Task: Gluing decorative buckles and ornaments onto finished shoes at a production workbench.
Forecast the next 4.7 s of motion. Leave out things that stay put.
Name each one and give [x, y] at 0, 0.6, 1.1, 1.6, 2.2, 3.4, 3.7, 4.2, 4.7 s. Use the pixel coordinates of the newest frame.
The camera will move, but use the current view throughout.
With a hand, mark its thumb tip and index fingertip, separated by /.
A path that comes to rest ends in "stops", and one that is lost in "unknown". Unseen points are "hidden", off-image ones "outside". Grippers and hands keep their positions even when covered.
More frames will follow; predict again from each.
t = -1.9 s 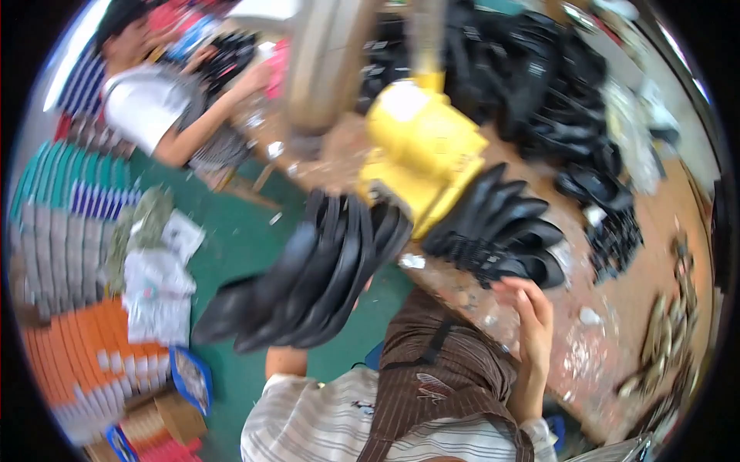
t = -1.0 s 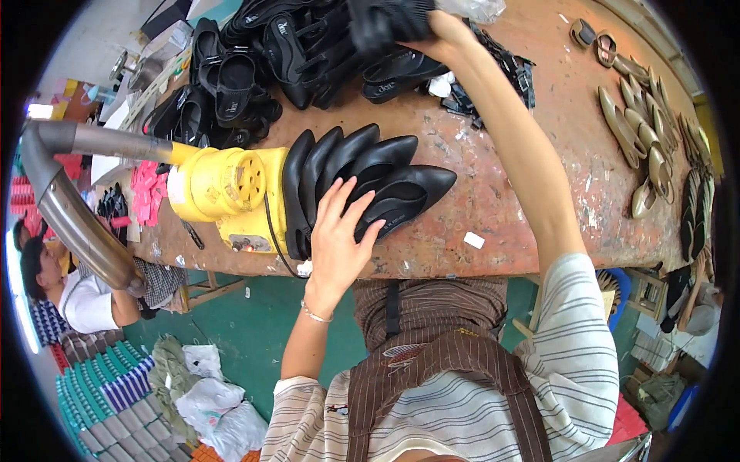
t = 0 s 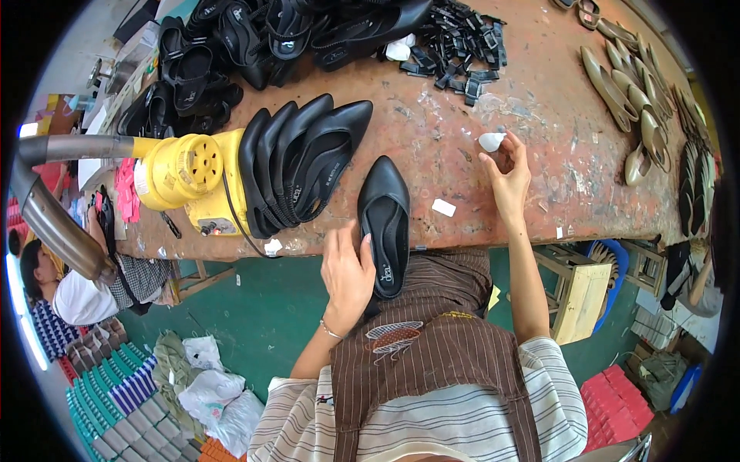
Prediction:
small white glue bottle: [491, 141] [442, 176] [412, 182] [409, 181] [408, 182] [518, 152] [510, 145] stops
black bow buckle with silver trim: [473, 88] [473, 88] [473, 88] [473, 88] [473, 88] [473, 88] [473, 88] [463, 95] [384, 183]
left hand: [366, 240]/[358, 234] [390, 209]/[386, 191] [399, 206]/[398, 193] [399, 202]/[401, 188] [400, 202]/[402, 192] [397, 207]/[392, 201] [392, 208]/[387, 207] [395, 206]/[392, 196] [394, 215]/[398, 198]
right hand: [485, 156]/[505, 133] [444, 191]/[442, 175] [422, 200]/[422, 183] [420, 198]/[421, 182] [419, 199]/[425, 189] [515, 158]/[516, 143] [495, 171]/[515, 157] [462, 115]/[472, 105] [403, 199]/[394, 174]

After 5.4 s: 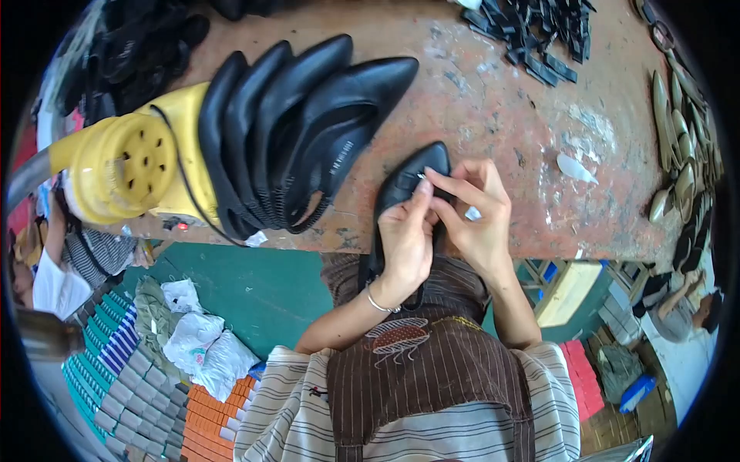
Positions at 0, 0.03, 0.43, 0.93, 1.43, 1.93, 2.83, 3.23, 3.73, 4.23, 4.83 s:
black pointed slingback shoe: [407, 206] [408, 204] [169, 86] hidden hidden hidden hidden hidden hidden hidden hidden
black pointed slingback shoe: [335, 136] [335, 136] [335, 136] [440, 173] [442, 181] [419, 210] [409, 210] [410, 211] [414, 210] [415, 212] [405, 214]
small white glue bottle: [575, 169] [575, 169] [575, 169] [575, 169] [572, 167] [480, 210] [452, 202] [461, 204] [560, 169] stops
black bow buckle with silver trim: [540, 72] [540, 72] [540, 72] [540, 72] [540, 72] [540, 72] [540, 72] [540, 72] [540, 72] [541, 65] [434, 196]
left hand: [415, 182]/[427, 194] [416, 183]/[427, 196] [102, 142]/[103, 72] [336, 87]/[317, 8] [438, 182]/[432, 153] [429, 225]/[415, 213] [429, 224]/[424, 194] [428, 224]/[423, 197] [424, 223]/[411, 222] [423, 218]/[419, 204] [424, 214]/[429, 193]
right hand: [439, 205]/[439, 171] [443, 208]/[443, 170] [387, 165]/[379, 168] [440, 211]/[432, 195] [556, 168]/[579, 162] [476, 214]/[482, 197] [454, 215]/[463, 198] [463, 216]/[471, 200] [553, 177]/[568, 161] [542, 77]/[546, 59] [448, 197]/[443, 180]

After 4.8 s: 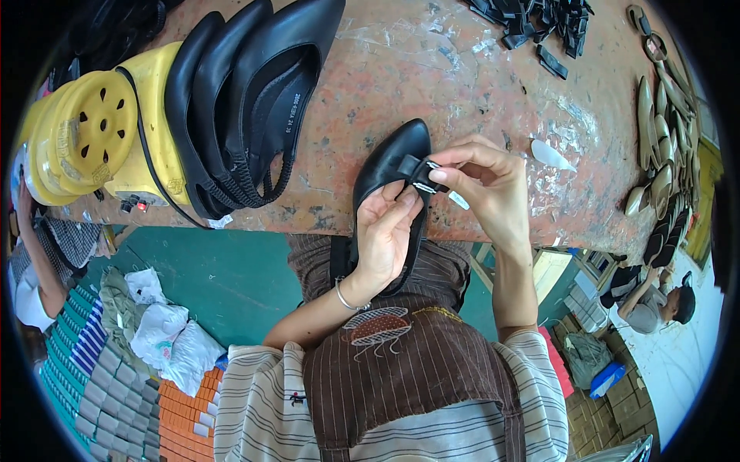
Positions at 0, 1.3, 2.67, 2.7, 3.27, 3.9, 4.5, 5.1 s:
black pointed slingback shoe: [277, 98] [277, 98] [277, 98] [277, 98] [391, 163] [387, 176] [384, 188] [383, 189]
small white glue bottle: [550, 155] [550, 155] [550, 155] [550, 155] [505, 176] [442, 184] [438, 181] [445, 184]
black bow buckle with silver trim: [421, 173] [397, 161] hidden hidden hidden hidden hidden hidden
left hand: [407, 193]/[412, 171] [401, 164]/[413, 173] [362, 64]/[372, 13] [405, 153]/[407, 93] [424, 181]/[414, 158] unknown
right hand: [435, 175]/[431, 157] [418, 151]/[435, 113] [529, 198]/[542, 190] [534, 186]/[549, 179] [493, 180]/[500, 163] [445, 195]/[447, 174] [444, 196]/[449, 178] [450, 198]/[456, 184]

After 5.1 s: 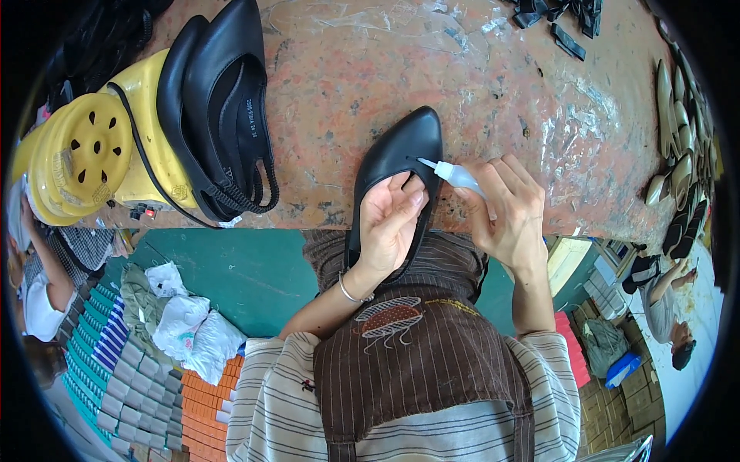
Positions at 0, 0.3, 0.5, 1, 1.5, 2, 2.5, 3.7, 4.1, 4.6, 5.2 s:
black pointed slingback shoe: [395, 179] [401, 173] [400, 174] [399, 178] [393, 181] [393, 181] [386, 213] hidden hidden hidden hidden
black pointed slingback shoe: [234, 107] [234, 107] [234, 107] [234, 107] [234, 107] [234, 107] [234, 107] [469, 221] [397, 161] [399, 157] [397, 145]
black pointed slingback shoe: [173, 106] [173, 106] [173, 106] [173, 106] [173, 106] [173, 106] [173, 106] [298, 162] [311, 159] stops
small white glue bottle: [458, 176] [501, 158] [501, 129] [496, 130] [496, 130] [496, 130] [496, 130] [496, 130] [496, 130] [494, 132] [461, 137]
black bow buckle with silver trim: [569, 43] [569, 43] [569, 43] [572, 51] [426, 168] [412, 155] [417, 214] hidden hidden hidden hidden
left hand: [421, 194]/[421, 153] [423, 193]/[421, 159] [416, 195]/[406, 181] [408, 195]/[408, 163] [407, 185]/[415, 162] [406, 178]/[423, 167] [404, 199]/[416, 201] [326, 182]/[262, 139] [276, 153]/[264, 107] [407, 170]/[404, 139] [424, 149]/[420, 132]
right hand: [465, 188]/[471, 174] [488, 168]/[494, 145] [498, 141]/[500, 117] [575, 68]/[577, 52] [450, 176]/[450, 165] [434, 157]/[438, 152] [483, 178]/[471, 183] [373, 269]/[395, 253] [372, 215]/[374, 180] [474, 135]/[498, 117] [457, 151]/[468, 129]

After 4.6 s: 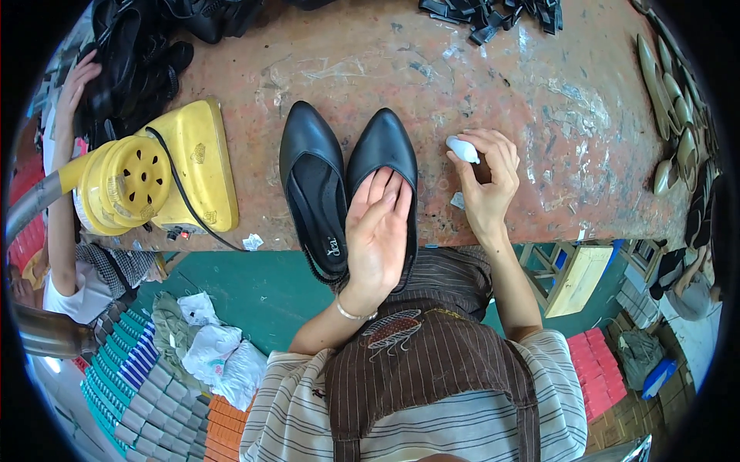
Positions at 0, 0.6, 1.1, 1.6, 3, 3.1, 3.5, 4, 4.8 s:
small white glue bottle: [464, 149] [429, 159] [421, 157] [418, 158] [538, 130] stops
black bow buckle with silver trim: [483, 32] [483, 32] [483, 32] [483, 32] [483, 32] [483, 32] [494, 29] [390, 152] [391, 155]
left hand: [389, 193]/[387, 167] [406, 174]/[400, 160] [405, 174]/[403, 158] [407, 174]/[404, 165] [401, 178]/[386, 191] [403, 180]/[387, 190] [405, 174]/[395, 178] [398, 173]/[403, 162] [387, 156]/[403, 155]
right hand: [454, 155]/[471, 135] [435, 172]/[440, 151] [431, 169]/[436, 153] [430, 171]/[438, 161] [540, 147]/[556, 127] [547, 161]/[571, 142] [488, 40]/[502, 39] [415, 149]/[411, 147] [414, 153]/[423, 149]

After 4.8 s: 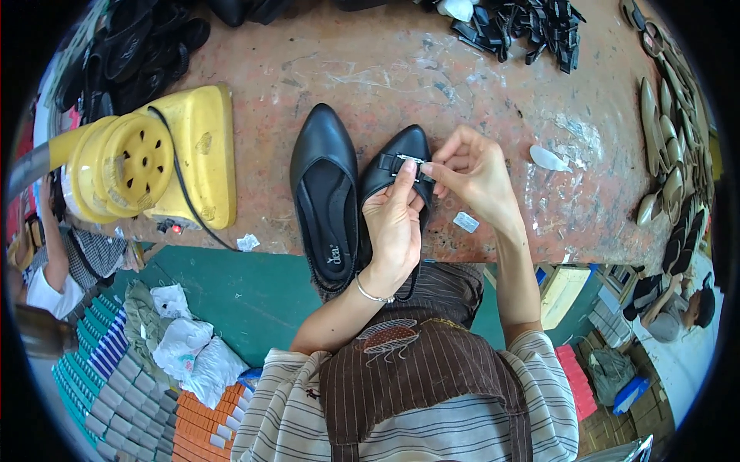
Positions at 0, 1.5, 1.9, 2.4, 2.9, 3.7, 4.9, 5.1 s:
black pointed slingback shoe: [325, 194] [374, 178] [380, 154] [386, 173] [383, 210] [384, 207] [381, 207] [387, 208]
small white glue bottle: [548, 159] [550, 157] [516, 168] [496, 188] [439, 197] [423, 192] [437, 192] [523, 162]
left hand: [400, 168]/[415, 169] [379, 206]/[371, 168] [392, 141]/[368, 108] [383, 182]/[372, 178] [401, 219]/[388, 209] [408, 222]/[397, 191] [404, 218]/[397, 201] [406, 220]/[392, 215]
right hand: [426, 168]/[436, 165] [529, 163]/[553, 153] [494, 164]/[504, 156] [473, 190]/[482, 167] [431, 211]/[441, 189] [425, 206]/[436, 193] [441, 204]/[449, 188] [512, 173]/[516, 155]

